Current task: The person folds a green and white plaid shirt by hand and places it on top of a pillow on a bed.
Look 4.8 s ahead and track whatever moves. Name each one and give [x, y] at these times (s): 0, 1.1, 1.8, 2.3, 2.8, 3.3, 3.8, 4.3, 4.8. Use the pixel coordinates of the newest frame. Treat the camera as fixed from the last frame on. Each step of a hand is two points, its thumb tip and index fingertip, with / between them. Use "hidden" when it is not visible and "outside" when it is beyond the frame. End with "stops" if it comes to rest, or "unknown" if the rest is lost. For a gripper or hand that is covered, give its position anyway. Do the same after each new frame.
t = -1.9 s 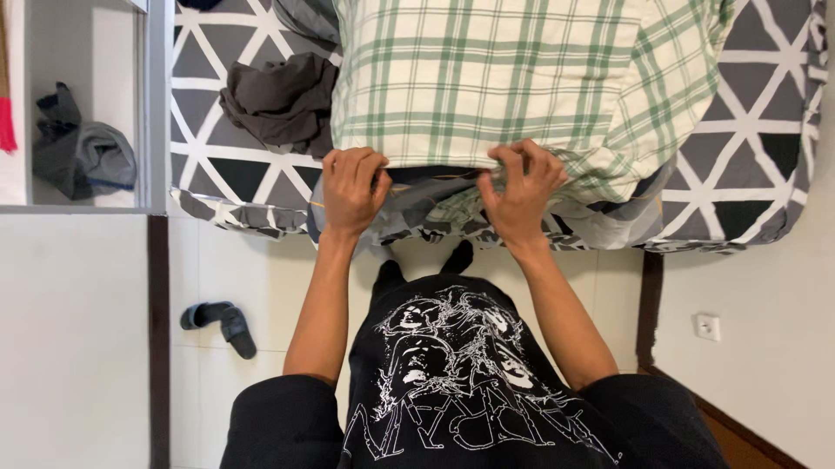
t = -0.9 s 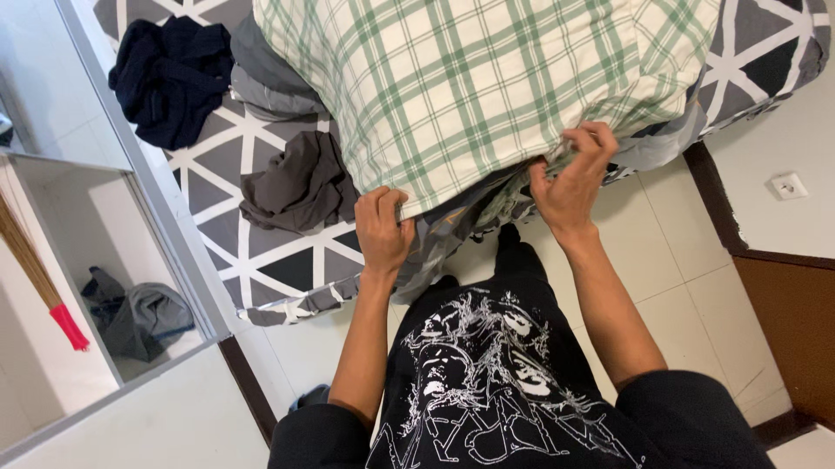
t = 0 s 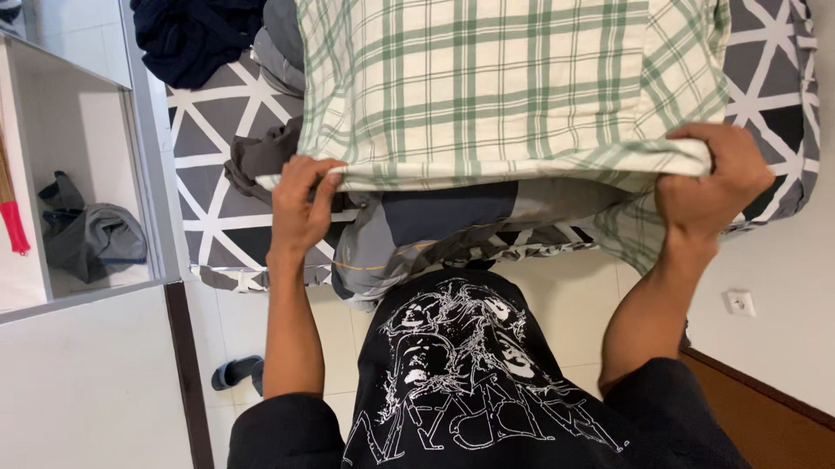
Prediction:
green and white plaid shirt: [509, 78] [521, 13] [522, 20] [510, 30] [480, 55] [486, 64] [480, 43] [495, 42] [504, 45]
left hand: [340, 175]/[339, 167] [358, 112]/[356, 108] [353, 111]/[356, 111] [348, 113]/[356, 123] [341, 128]/[346, 131] [347, 131]/[353, 141] [336, 113]/[348, 107] [374, 140]/[372, 93] [350, 144]/[349, 111]
right hand: [690, 156]/[677, 144] [486, 105]/[497, 98] [452, 99]/[463, 100] [421, 100]/[441, 95] [386, 112]/[417, 108] [387, 107]/[415, 111] [382, 99]/[401, 86] [390, 144]/[379, 94] [396, 142]/[386, 94]

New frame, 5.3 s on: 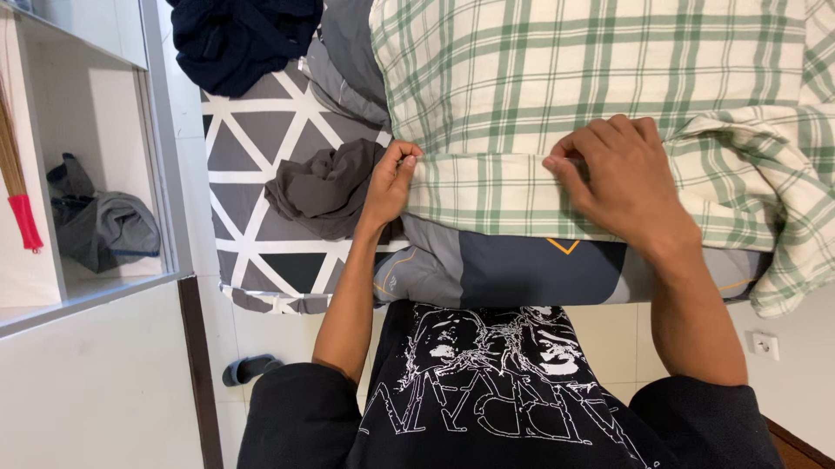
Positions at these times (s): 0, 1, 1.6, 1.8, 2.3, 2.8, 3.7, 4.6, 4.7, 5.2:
green and white plaid shirt: [607, 104] [620, 70] [641, 44] [658, 52] [634, 39] [642, 10] outside outside [622, 3] [627, 17]
left hand: [415, 157]/[421, 158] [605, 152]/[620, 109] [617, 129]/[620, 94] [623, 136]/[630, 87] [661, 62]/outside outside [651, 130]/outside [396, 63]/[391, 33] [392, 65]/[389, 41] [392, 69]/[381, 44]
right hand: [550, 161]/[566, 160] [728, 166]/[789, 131] [810, 93]/[827, 68] [831, 43]/outside outside outside [642, 89]/[638, 57] [706, 101]/[713, 27] [728, 95]/[737, 33] [767, 93]/[786, 75]

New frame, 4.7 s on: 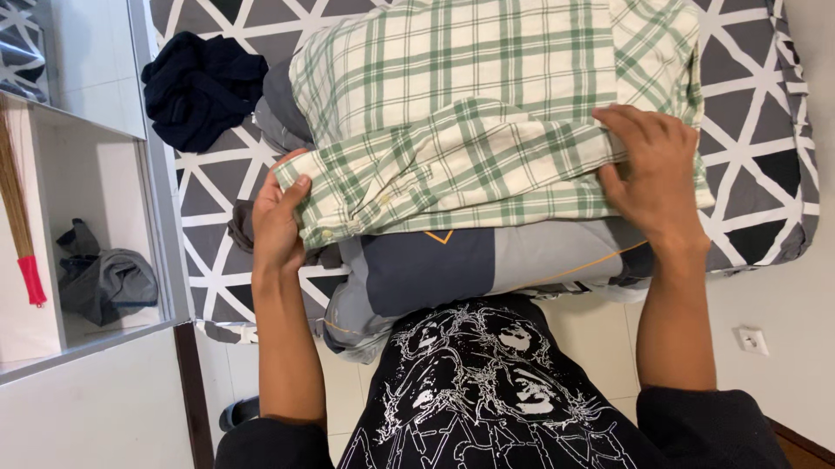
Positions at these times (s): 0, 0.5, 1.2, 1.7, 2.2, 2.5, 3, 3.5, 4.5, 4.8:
green and white plaid shirt: [493, 107] [500, 118] [503, 118] [516, 118] [510, 123] [495, 128] [506, 126] [501, 125] [496, 123] [503, 126]
left hand: [307, 178]/[305, 155] [314, 174]/[304, 152] [397, 227]/[392, 205] [385, 220]/[382, 213] [465, 214]/[454, 197] [473, 129]/[454, 107] [467, 98]/[457, 96] [521, 250]/[534, 197] [409, 233]/[417, 230] [443, 226]/[439, 209]
right hand: [607, 169]/[597, 120] [631, 172]/[638, 159] [609, 201]/[610, 181] [630, 200]/[612, 184] [629, 213]/[606, 183] [637, 212]/[646, 192] [661, 218]/[679, 212] [665, 207]/[681, 200] [665, 213]/[667, 213] [572, 227]/[581, 183]

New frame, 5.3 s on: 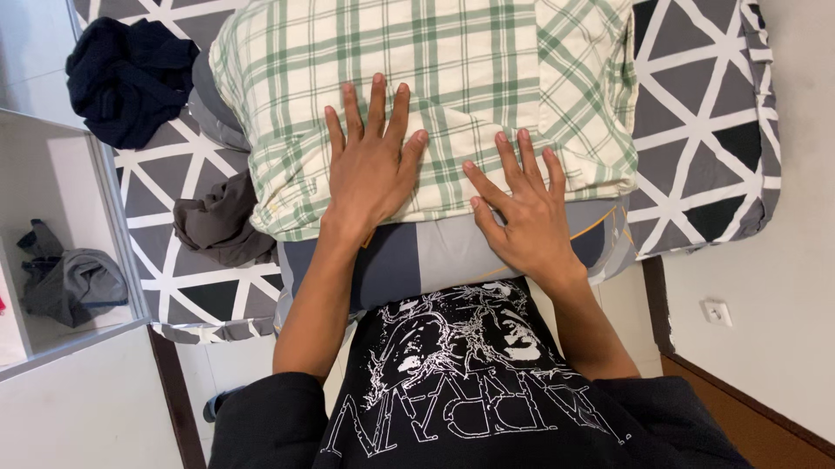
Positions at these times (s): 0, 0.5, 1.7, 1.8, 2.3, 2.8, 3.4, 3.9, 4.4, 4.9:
green and white plaid shirt: [431, 98] [420, 100] [432, 84] [430, 83] [419, 82] [422, 86] [415, 90] [412, 84] [415, 84] [421, 93]
left hand: [421, 135]/[400, 89] [381, 135]/[370, 88] [298, 175]/[294, 139] [301, 176]/[298, 143] [291, 180]/[291, 141] [290, 188]/[292, 157] [325, 204]/[311, 180] [308, 199]/[299, 190] [302, 188]/[293, 179] [377, 163]/[370, 133]
right hand: [474, 201]/[464, 165] [437, 201]/[428, 153] [314, 160]/[303, 119] [316, 160]/[304, 122] [322, 163]/[311, 122] [319, 162]/[309, 122] [318, 158]/[311, 123] [398, 171]/[386, 162] [445, 166]/[444, 156] [485, 144]/[495, 114]

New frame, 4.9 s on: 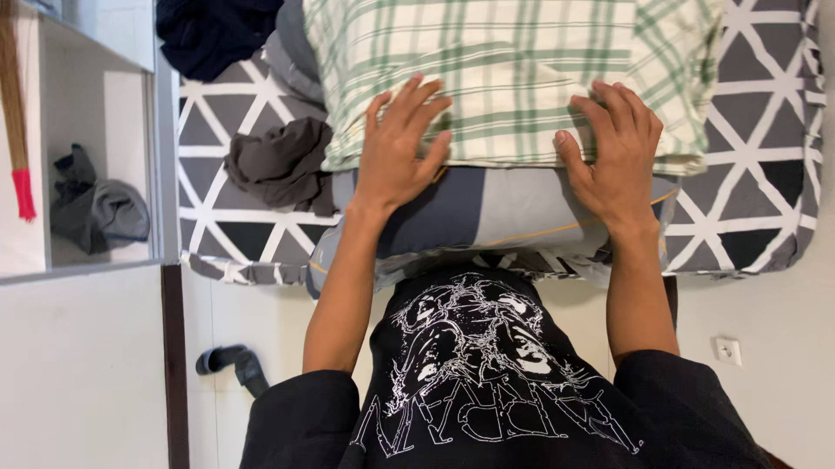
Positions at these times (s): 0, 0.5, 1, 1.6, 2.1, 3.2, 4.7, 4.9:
green and white plaid shirt: [509, 72] [517, 71] [515, 77] [506, 86] [503, 87] [507, 92] [505, 83] [501, 81]
left hand: [447, 134]/[448, 103] [586, 169]/[609, 120] [589, 185]/[594, 173] [580, 213]/[583, 195] [586, 209]/[629, 172] [531, 208]/[551, 193] [508, 150]/[525, 95] [478, 156]/[488, 101]
right hand: [559, 136]/[577, 108] [630, 183]/[648, 141] [651, 190]/[659, 174] [646, 211]/[652, 201] [630, 183]/[659, 174] [649, 180]/[679, 142] [504, 155]/[531, 99] [498, 163]/[529, 104]

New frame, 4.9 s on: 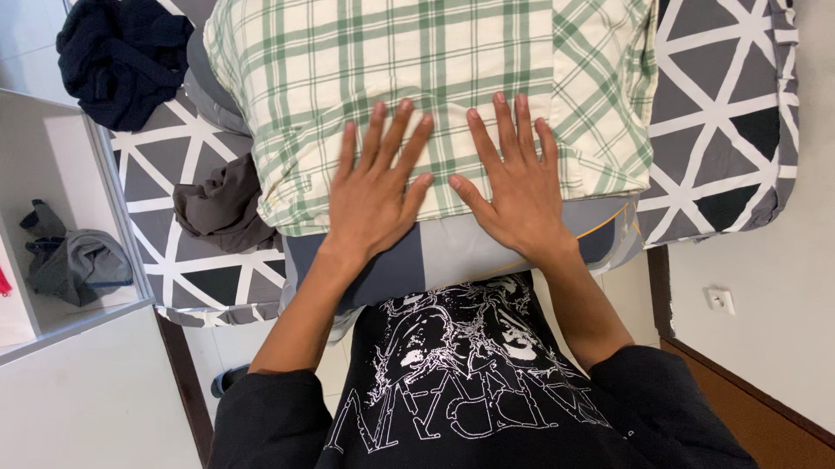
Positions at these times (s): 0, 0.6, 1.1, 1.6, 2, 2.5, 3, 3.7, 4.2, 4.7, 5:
green and white plaid shirt: [437, 94] [444, 89] [438, 79] [423, 80] [416, 81] [406, 58] [406, 56] [411, 62] [415, 72] [428, 91] [438, 94]
left hand: [430, 175]/[427, 118] [379, 167]/[368, 113] [317, 199]/[303, 158] [318, 208]/[312, 197] [310, 208]/[305, 201] [312, 147]/[301, 101] [290, 160]/[285, 115] [286, 167]/[271, 122] [460, 145]/[451, 83] [567, 204]/[591, 137] [562, 210]/[602, 139]
right hand: [452, 178]/[472, 112] [431, 166]/[443, 97] [410, 171]/[406, 112] [383, 202]/[389, 193] [373, 205]/[378, 187] [320, 163]/[309, 107] [322, 164]/[312, 107] [339, 150]/[333, 92] [497, 141]/[508, 93] [590, 187]/[590, 142] [613, 186]/[609, 156]

